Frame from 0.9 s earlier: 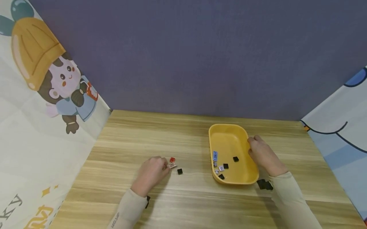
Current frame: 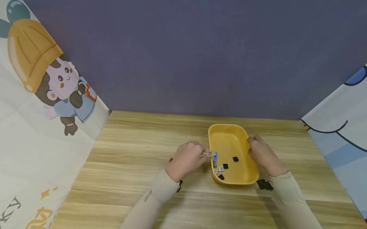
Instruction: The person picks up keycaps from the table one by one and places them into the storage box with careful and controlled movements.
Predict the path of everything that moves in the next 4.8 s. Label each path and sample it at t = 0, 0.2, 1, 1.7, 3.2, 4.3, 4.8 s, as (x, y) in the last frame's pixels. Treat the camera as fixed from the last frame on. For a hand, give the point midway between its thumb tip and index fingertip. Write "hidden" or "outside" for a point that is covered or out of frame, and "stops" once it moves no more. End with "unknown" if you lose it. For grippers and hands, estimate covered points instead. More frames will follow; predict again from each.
pale pink patterned keycap: (210, 153) (218, 151) (225, 160) stops
red keycap: (171, 160) (171, 160) (171, 160) hidden (172, 160) (212, 149) (215, 164)
left hand: (206, 158) (214, 156) (222, 152) (189, 151) (172, 164) (211, 151) (219, 152)

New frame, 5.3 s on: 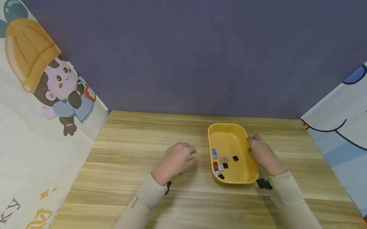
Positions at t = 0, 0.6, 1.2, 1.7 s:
left hand: (197, 157) (180, 174) (179, 175) (182, 170)

